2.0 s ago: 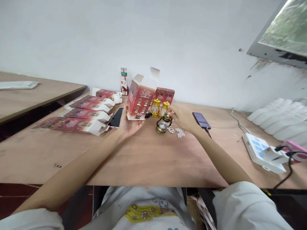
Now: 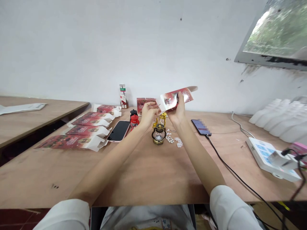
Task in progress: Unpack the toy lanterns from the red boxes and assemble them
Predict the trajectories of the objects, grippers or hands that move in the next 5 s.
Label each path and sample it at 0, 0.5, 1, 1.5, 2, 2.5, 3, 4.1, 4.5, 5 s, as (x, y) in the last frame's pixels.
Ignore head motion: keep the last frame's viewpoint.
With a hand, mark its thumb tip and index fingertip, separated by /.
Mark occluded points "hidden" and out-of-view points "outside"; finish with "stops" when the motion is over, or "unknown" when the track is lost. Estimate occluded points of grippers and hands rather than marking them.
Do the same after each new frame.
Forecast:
red lantern box: (176, 98) (168, 89) (169, 91) (169, 95) (141, 98) (97, 110) stops
bronze toy lantern: (159, 134) (159, 134) (159, 134) (159, 134) (159, 134) (158, 135) (152, 120) (152, 112) (146, 104) (147, 103)
left hand: (159, 112)/(155, 102) (158, 104)/(155, 95) (159, 109)/(163, 103) (156, 122)/(162, 112) (132, 95)/(129, 95) (100, 106)/(77, 108) (131, 100)/(131, 95) (149, 124)/(151, 119) (150, 109)/(144, 114) (151, 110)/(146, 114)
right hand: (178, 91)/(170, 91) (182, 86)/(169, 88) (173, 89)/(168, 85) (169, 95)/(169, 93) (155, 98)/(151, 102) (159, 138)/(154, 128) (155, 121)/(154, 113) (163, 96)/(160, 99) (161, 100)/(161, 103) (159, 100)/(157, 104)

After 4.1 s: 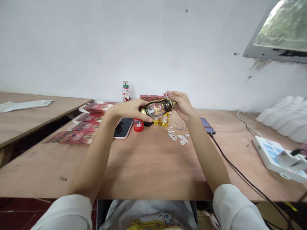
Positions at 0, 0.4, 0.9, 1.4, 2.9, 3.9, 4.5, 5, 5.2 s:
bronze toy lantern: (156, 108) (150, 100) (151, 99) (157, 105) (152, 108) (152, 139) (150, 137) stops
thin wire lantern handle: (167, 95) (161, 93) (162, 95) (167, 85) hidden hidden hidden hidden hidden
white battery cover: hidden hidden hidden hidden (146, 101) (157, 142) (154, 138) stops
left hand: (153, 121)/(154, 115) (154, 106)/(147, 111) (155, 106)/(150, 111) (156, 115)/(155, 111) (155, 114)/(148, 102) (156, 142)/(157, 137) (149, 142)/(153, 134) stops
right hand: (167, 92)/(164, 96) (165, 96)/(164, 100) (163, 96)/(161, 100) (172, 86)/(163, 91) (177, 101)/(180, 104) (159, 144)/(158, 146) (175, 129)/(173, 130) (175, 132)/(169, 127) (176, 131)/(171, 126)

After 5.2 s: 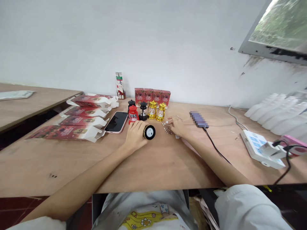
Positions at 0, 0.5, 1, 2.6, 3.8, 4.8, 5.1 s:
bronze toy lantern: (146, 131) (146, 131) (146, 132) (147, 137) (147, 133) (148, 138) (148, 137)
white battery cover: (150, 132) (150, 132) (150, 134) (152, 138) (180, 127) hidden hidden
left hand: (145, 135)/(148, 128) (146, 135)/(148, 128) (146, 135)/(149, 129) (151, 135)/(152, 133) (148, 135)/(150, 131) (155, 137)/(153, 134) (155, 137)/(153, 133)
right hand: (172, 125)/(167, 120) (162, 127)/(159, 125) (170, 128)/(167, 126) (156, 136)/(154, 138) (180, 124)/(179, 125) (153, 140)/(154, 142) (154, 139)/(153, 140)

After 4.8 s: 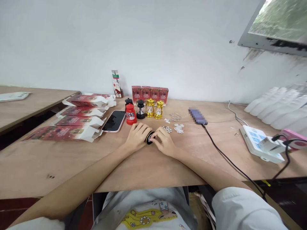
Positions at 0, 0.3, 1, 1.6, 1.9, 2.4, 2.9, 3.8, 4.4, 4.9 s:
bronze toy lantern: (146, 136) (146, 135) (145, 130) (143, 130) stops
silver button batteries: (150, 136) (150, 137) (148, 131) (147, 132) (151, 144) (158, 141) (164, 130) hidden hidden hidden
left hand: (153, 135)/(151, 132) (153, 135)/(151, 131) (146, 132)/(147, 127) (144, 126)/(149, 125) stops
right hand: (151, 138)/(151, 140) (151, 138)/(151, 138) (158, 129)/(159, 131) (149, 142)/(143, 143) (151, 141)/(146, 141) (154, 137)/(153, 138) (163, 129)/(165, 135) (163, 147)/(170, 149) (164, 148)/(170, 151) (165, 138)/(172, 148)

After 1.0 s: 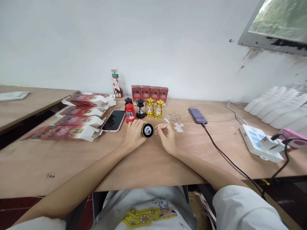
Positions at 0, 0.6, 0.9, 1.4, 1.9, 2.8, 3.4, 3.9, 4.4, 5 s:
silver button batteries: (148, 130) (147, 132) (150, 143) (157, 140) (164, 129) hidden hidden hidden hidden hidden
left hand: (145, 132)/(147, 127) (144, 126)/(148, 125) stops
right hand: (158, 129)/(159, 130) (149, 142)/(143, 142) (150, 140)/(145, 140) (153, 136)/(153, 137) (163, 129)/(165, 134) (163, 146)/(170, 148) (163, 147)/(170, 151) (164, 137)/(172, 147) (172, 114)/(176, 113) unknown

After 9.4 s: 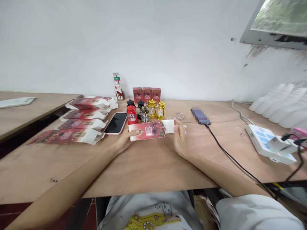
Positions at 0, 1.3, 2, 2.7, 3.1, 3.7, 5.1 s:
red lantern box: (148, 130) (148, 134) (129, 109) (131, 108) (132, 110) (135, 109) (142, 98)
red toy lantern: hidden hidden (173, 113) (158, 134) stops
left hand: (140, 131)/(143, 128) (140, 136)/(144, 128) (117, 115)/(124, 113) (120, 114)/(132, 115) (124, 117)/(129, 113) (128, 119)/(130, 120) (125, 122)/(128, 120)
right hand: (176, 126)/(171, 119) (166, 133)/(164, 133) (188, 111)/(190, 114) (151, 115)/(157, 100) (129, 105)/(141, 79) (136, 111)/(138, 96) (154, 90)/(157, 91)

